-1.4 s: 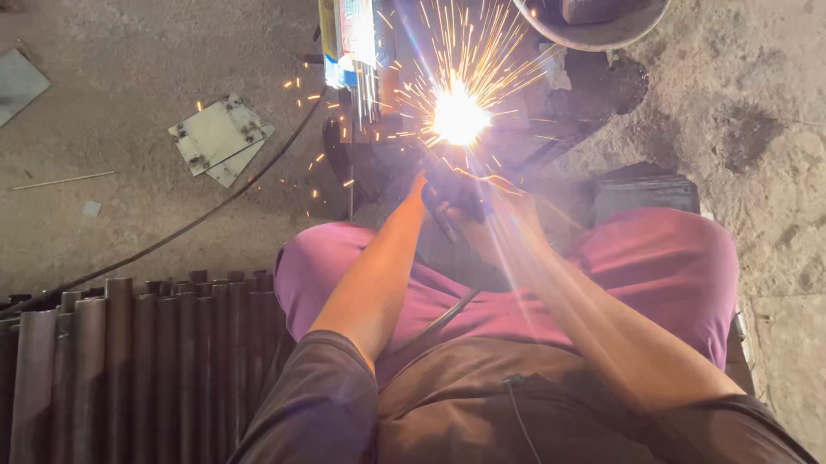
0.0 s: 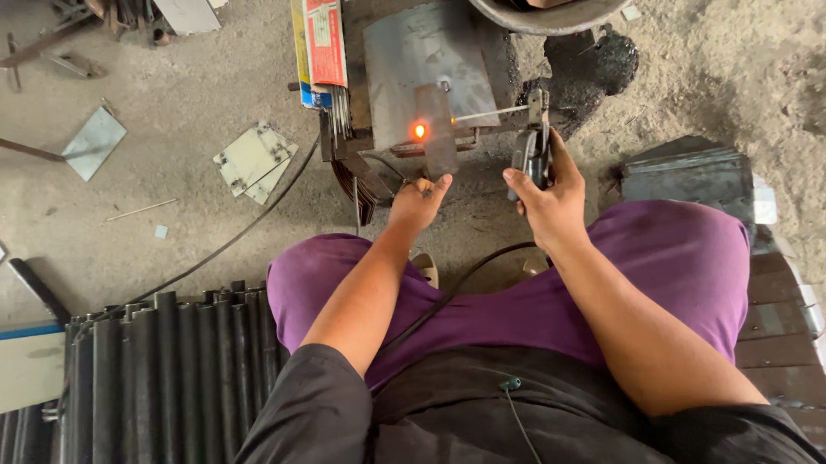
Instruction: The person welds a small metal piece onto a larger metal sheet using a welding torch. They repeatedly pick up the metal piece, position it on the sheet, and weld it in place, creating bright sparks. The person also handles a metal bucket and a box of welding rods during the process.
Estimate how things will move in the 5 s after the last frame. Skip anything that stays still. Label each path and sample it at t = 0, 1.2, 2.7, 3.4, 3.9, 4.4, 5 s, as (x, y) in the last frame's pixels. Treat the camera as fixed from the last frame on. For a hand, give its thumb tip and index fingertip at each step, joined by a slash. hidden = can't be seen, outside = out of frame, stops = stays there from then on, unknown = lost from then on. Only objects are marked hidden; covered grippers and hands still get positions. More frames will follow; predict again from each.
welding electrode holder with cable: (536, 144) (537, 142) (534, 147) (533, 144) (536, 146) (559, 129) (405, 167)
left hand: (450, 180)/(432, 193) (446, 176)/(431, 188) (446, 174)/(431, 186) (446, 174)/(426, 182) (447, 173)/(433, 188) (479, 221)/(458, 189) (487, 224)/(486, 206)
right hand: (510, 172)/(543, 127) (514, 168)/(531, 135) (517, 168)/(531, 135) (517, 167)/(530, 132) (515, 167)/(534, 130) (544, 155)/(560, 107) (426, 193)/(416, 165)

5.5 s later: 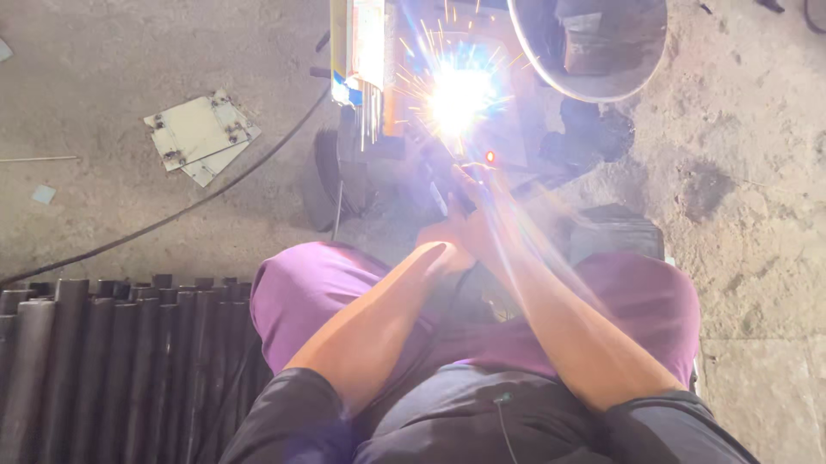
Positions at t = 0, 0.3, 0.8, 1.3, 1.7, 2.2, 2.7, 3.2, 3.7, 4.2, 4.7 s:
welding electrode holder with cable: (441, 168) (443, 171) (440, 160) (442, 161) (443, 161) (444, 164) (444, 182) stops
left hand: (481, 239)/(475, 207) (481, 241)/(474, 209) (482, 241)/(478, 220) (483, 240)/(480, 228) (483, 236)/(480, 220) (481, 238)/(477, 224) (482, 239)/(476, 226) (481, 240)/(474, 228) (481, 240)/(473, 231) (479, 240)/(471, 232) (479, 232)/(466, 224)

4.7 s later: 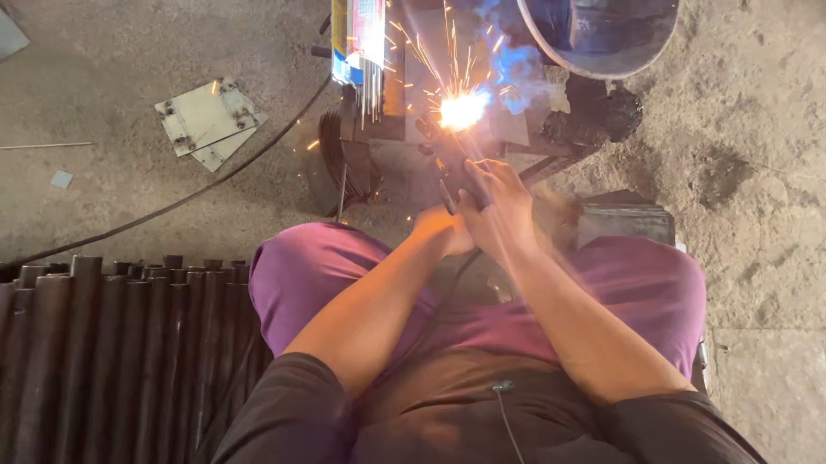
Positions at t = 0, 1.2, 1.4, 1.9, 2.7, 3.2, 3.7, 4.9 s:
welding electrode holder with cable: (452, 165) (543, 152) (542, 154) (545, 154) (533, 155) (535, 158) (530, 160) (551, 153)
left hand: (485, 220)/(472, 212) (450, 252)/(440, 192) (450, 255)/(442, 196) (448, 249)/(443, 193) (438, 251)/(432, 195) (435, 250)/(428, 196) (436, 253)/(431, 196) (442, 187)/(440, 193)
right hand: (463, 194)/(469, 162) (511, 176)/(554, 143) (515, 177)/(544, 143) (518, 173)/(544, 142) (510, 175)/(531, 146) (513, 177)/(537, 147) (508, 175)/(538, 144) (520, 170)/(574, 136)

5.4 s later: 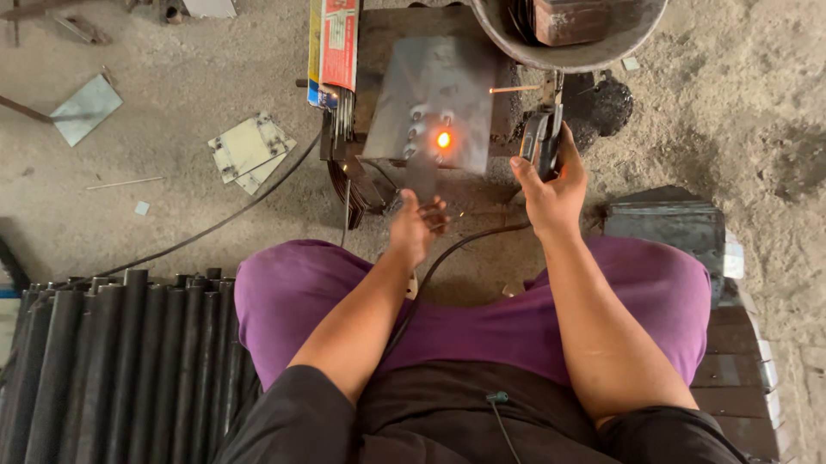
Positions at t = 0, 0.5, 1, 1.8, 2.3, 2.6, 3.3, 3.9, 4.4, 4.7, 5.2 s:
welding electrode holder with cable: (545, 134) (499, 138) (493, 151) (493, 146) (494, 146) (494, 146) (496, 146) (496, 148) (494, 147) (537, 128) (699, 193)
curved metal sheet with welded bracket: (432, 103) (457, 130) (469, 125) stops
left hand: (406, 191)/(435, 202) (371, 154)/(383, 176) (366, 174)/(370, 174) (375, 172)/(373, 164) (379, 174)/(375, 166) (378, 173)/(371, 165) (380, 173)/(375, 165) (381, 172)/(372, 163) (379, 172)/(370, 168) (381, 176)/(375, 172) (416, 232)/(401, 233)
right hand: (516, 159)/(548, 120) (476, 172)/(514, 128) (471, 185)/(510, 145) (475, 174)/(498, 138) (478, 173)/(502, 140) (477, 173)/(503, 140) (478, 174)/(495, 147) (479, 174)/(496, 141) (482, 173)/(500, 139) (510, 149)/(541, 118) (749, 195)/(692, 179)

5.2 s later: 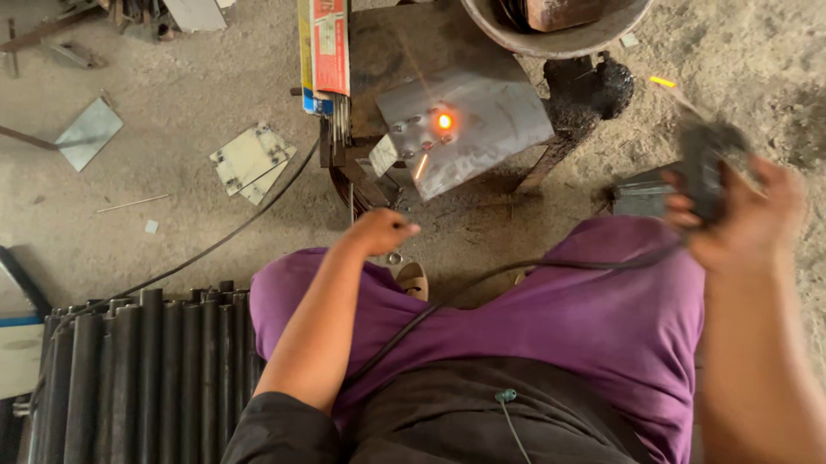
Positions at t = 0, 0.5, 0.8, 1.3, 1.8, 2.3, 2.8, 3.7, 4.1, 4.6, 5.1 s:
welding electrode holder with cable: (705, 168) (693, 303) (686, 284) hidden hidden hidden hidden hidden hidden hidden hidden
curved metal sheet with welded bracket: (465, 129) (470, 126) (484, 118) (657, 156) outside (799, 268) (728, 221) stops
left hand: (416, 227)/(402, 229) (370, 161)/(380, 173) (370, 140)/(379, 147) (494, 50)/(497, 60) (578, 61)/(579, 108) (477, 115)/(487, 139) (457, 118)/(464, 141) (346, 141)/(354, 142) (358, 215)/(361, 225) (398, 230)/(382, 234) (369, 226)/(367, 229)
right hand: (758, 166)/(697, 153) (701, 294)/(673, 288) (693, 276)/(676, 283) (697, 200)/(660, 201) outside (749, 279)/(738, 272) (651, 257)/(626, 251) outside/(823, 172) (664, 179)/(659, 180) (669, 176)/(668, 171) (694, 187)/(692, 180)

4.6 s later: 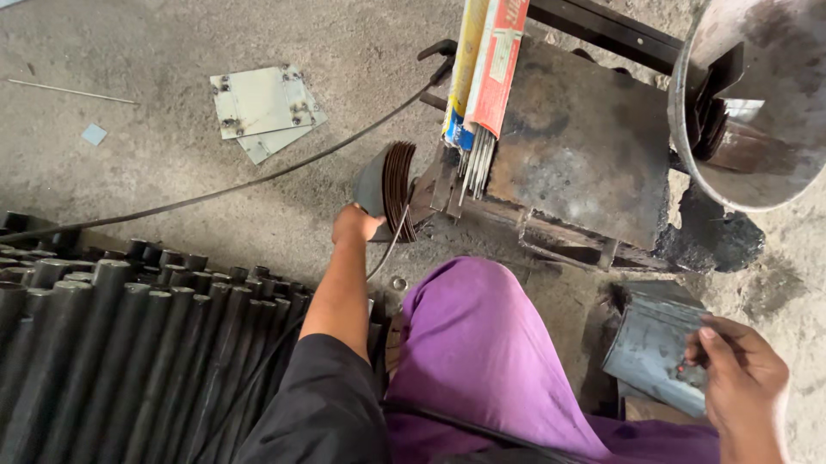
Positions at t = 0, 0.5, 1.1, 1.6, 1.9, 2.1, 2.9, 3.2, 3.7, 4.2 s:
plain curved metal sheet: (370, 191) (359, 182) (340, 83) (652, 236) (626, 208) (633, 216) (696, 244) stops
rusty bent metal bracket: (751, 148) (751, 148) (751, 148) (751, 148) (751, 148) (742, 148) (740, 154) (648, 253) (553, 212) (552, 197)
left hand: (384, 221)/(360, 213) (349, 198)/(343, 198) (297, 145)/(284, 162) (557, 247)/(609, 254) (534, 249)/(575, 240) (542, 255)/(582, 245) (608, 305)/(614, 283) (628, 329)/(610, 358) (577, 262)/(568, 261) (564, 247)/(565, 238)
right hand: (705, 335)/(703, 328) (721, 358)/(719, 347) (729, 357)/(727, 340) (810, 363)/(803, 344) (803, 267)/(800, 251) (766, 205)/(813, 159) (812, 204)/(812, 166) (748, 319)/(722, 290) (589, 324)/(589, 299) (758, 429)/(767, 434)

